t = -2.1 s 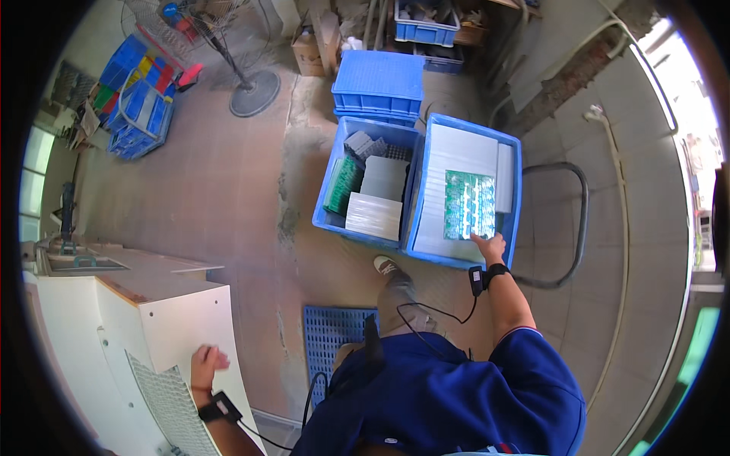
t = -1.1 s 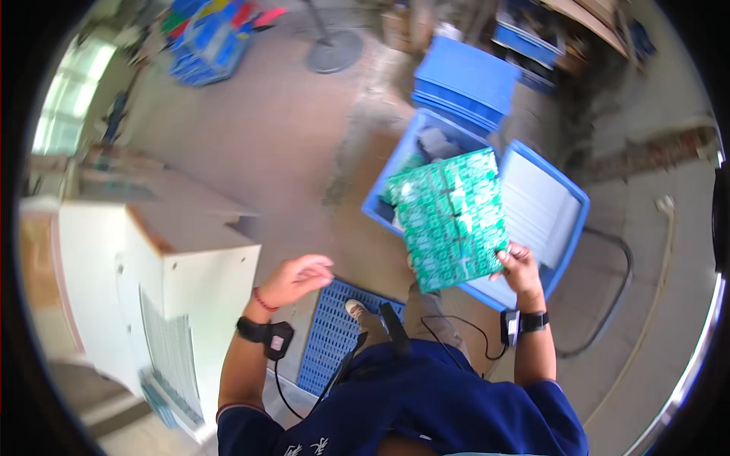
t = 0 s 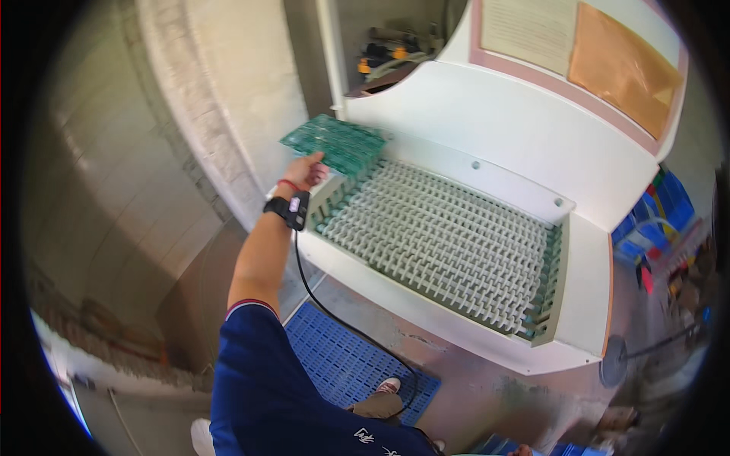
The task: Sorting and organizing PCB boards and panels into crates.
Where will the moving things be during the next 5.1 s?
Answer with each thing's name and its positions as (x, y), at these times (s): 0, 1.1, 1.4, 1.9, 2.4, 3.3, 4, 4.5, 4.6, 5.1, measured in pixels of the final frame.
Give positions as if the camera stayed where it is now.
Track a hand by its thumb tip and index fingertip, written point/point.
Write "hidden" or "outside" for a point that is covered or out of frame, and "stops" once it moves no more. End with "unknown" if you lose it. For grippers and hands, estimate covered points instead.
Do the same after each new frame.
green circuit board: (333, 144) (369, 171) (369, 171) hidden hidden hidden hidden hidden hidden hidden
left hand: (325, 150)/(327, 162) (411, 220)/(402, 234) (479, 343)/(466, 352) (504, 426)/(495, 424) (491, 430)/(484, 428) (485, 450)/(480, 448) (494, 455)/(488, 453) outside stops
right hand: outside/(504, 454) outside outside outside unknown

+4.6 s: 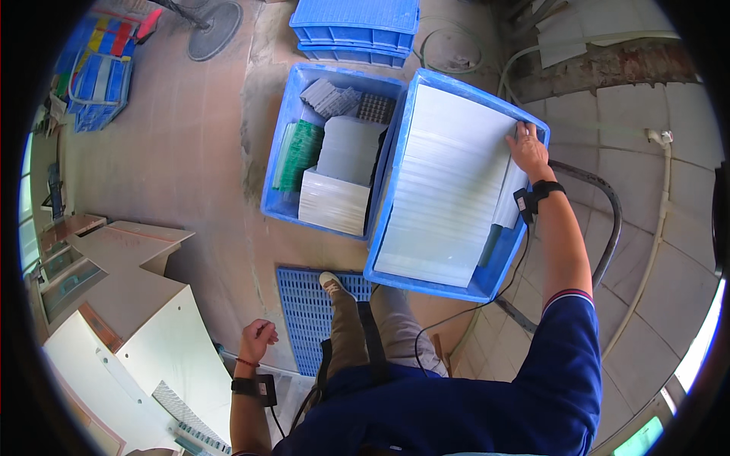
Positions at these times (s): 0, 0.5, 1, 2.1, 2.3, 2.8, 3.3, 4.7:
stack of white circle-printed panels: (505, 194) (505, 194) (505, 194) (505, 194) (505, 194) (516, 171) (519, 168) (367, 233)
stack of white circle-printed panels: (513, 194) (515, 188) (518, 178) (520, 181) (526, 180) (531, 172) (530, 162) (521, 183)
left hand: (271, 325)/(273, 327) (271, 329)/(274, 331) (275, 327)/(278, 330) (497, 198)/(478, 186) (516, 199)/(495, 191) (519, 194)/(500, 188) (523, 193)/(504, 188) (353, 232)/(349, 231)
right hand: (511, 136)/(524, 123) (516, 134)/(526, 130) (524, 134)/(531, 129) (525, 141)/(532, 134) (524, 146)/(531, 139) (519, 151)/(539, 145) (512, 164)/(523, 178) (456, 236)/(461, 232)

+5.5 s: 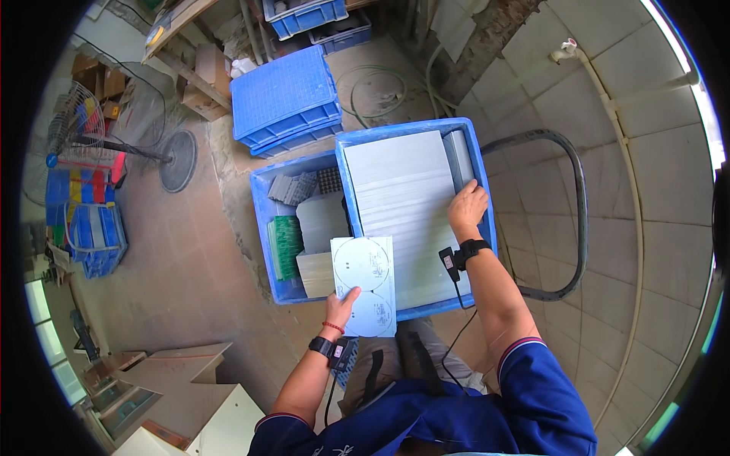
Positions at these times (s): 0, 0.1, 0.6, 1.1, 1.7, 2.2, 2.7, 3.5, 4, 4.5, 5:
stack of white circle-printed panels: (365, 286) (365, 286) (363, 287) (365, 287) (369, 288) (372, 286) (359, 285) (369, 288) (374, 287) (342, 339) outside
stack of white circle-printed panels: (460, 166) (459, 167) (460, 167) (459, 168) (461, 169) (483, 183) (394, 279) (373, 288) (378, 290) (341, 345) outside
left hand: (357, 289)/(354, 288) (357, 290)/(353, 289) (355, 292)/(353, 289) (356, 292)/(354, 289) (360, 291)/(357, 287) (363, 290)/(361, 288) (349, 285)/(355, 283) (368, 298)/(364, 282) (371, 298)/(370, 283) (345, 352)/(339, 331) outside
right hand: (466, 194)/(475, 182) (467, 194)/(475, 183) (463, 197)/(472, 186) (467, 187)/(471, 187) (465, 185)/(475, 178) (501, 188)/(512, 175) (429, 286)/(428, 270) (389, 312)/(410, 288) (391, 305)/(398, 289) (366, 350)/(357, 323) outside/(316, 449)

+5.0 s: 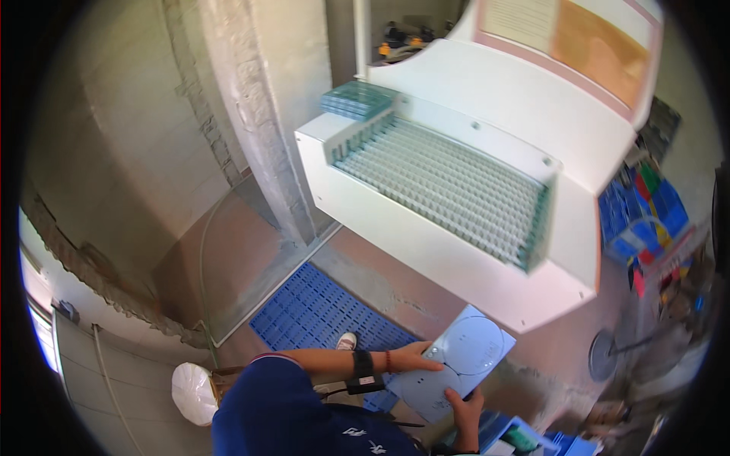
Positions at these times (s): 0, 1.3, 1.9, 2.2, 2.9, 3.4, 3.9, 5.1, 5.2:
stack of white circle-printed panels: (449, 363) (318, 142) (324, 138) (330, 128) (329, 123) (332, 124) (330, 123) hidden hidden
stack of white circle-printed panels: (454, 365) (319, 143) (325, 138) (331, 128) (330, 122) (332, 123) (331, 123) hidden hidden
left hand: (440, 369)/(447, 354) (300, 135)/(314, 151) (296, 148)/(310, 159) (304, 136)/(316, 145) (305, 131)/(316, 142) (304, 132)/(316, 146) (303, 132)/(312, 141) (375, 228)/(370, 239) (386, 233)/(380, 243)
right hand: (449, 389)/(462, 377) (332, 144)/(335, 160) (322, 163)/(321, 179) (325, 150)/(324, 166) (407, 107)/(414, 126) (384, 98)/(386, 111) (389, 110)/(396, 122) outside outside

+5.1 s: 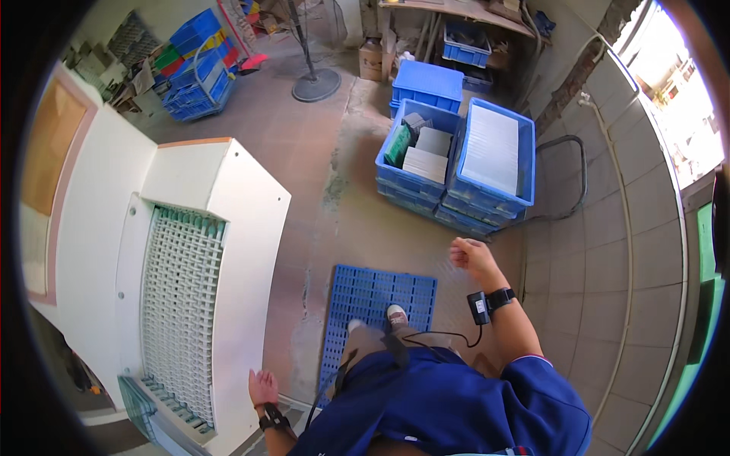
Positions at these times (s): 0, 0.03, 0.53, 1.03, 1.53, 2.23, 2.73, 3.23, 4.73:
left hand: (248, 372)/(261, 370) (248, 361)/(260, 361) (272, 244)/(280, 251) (291, 212)/(298, 220) (349, 197)/(355, 204) (362, 220)/(370, 222) (370, 215)/(377, 217) (376, 203)/(383, 207) (458, 156)/(458, 163)
right hand: (456, 238)/(452, 246) (464, 237)/(461, 244) (511, 223)/(505, 227) (536, 185)/(533, 190) (500, 129)/(502, 134) (471, 124)/(473, 115) (472, 122)/(472, 114) (473, 125)/(471, 118) (512, 145)/(517, 150)

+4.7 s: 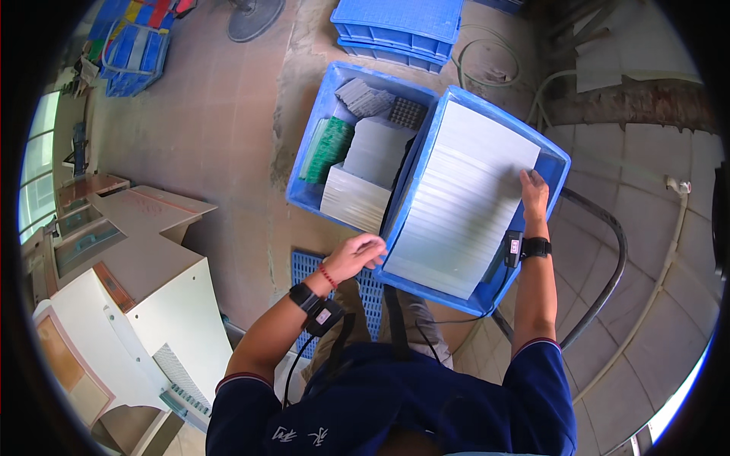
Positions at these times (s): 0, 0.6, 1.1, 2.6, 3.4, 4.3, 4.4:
left hand: (380, 247)/(383, 248) (362, 253)/(366, 255) (346, 256)/(352, 259) (373, 252)/(378, 249) (411, 269)/(404, 254) (402, 269)/(397, 259) (402, 264)/(398, 254)
right hand: (520, 172)/(528, 173) (458, 120)/(458, 107) (451, 114)/(457, 104) (496, 158)/(495, 145) (468, 292)/(478, 283) (465, 284)/(477, 274) (465, 283)/(476, 274)

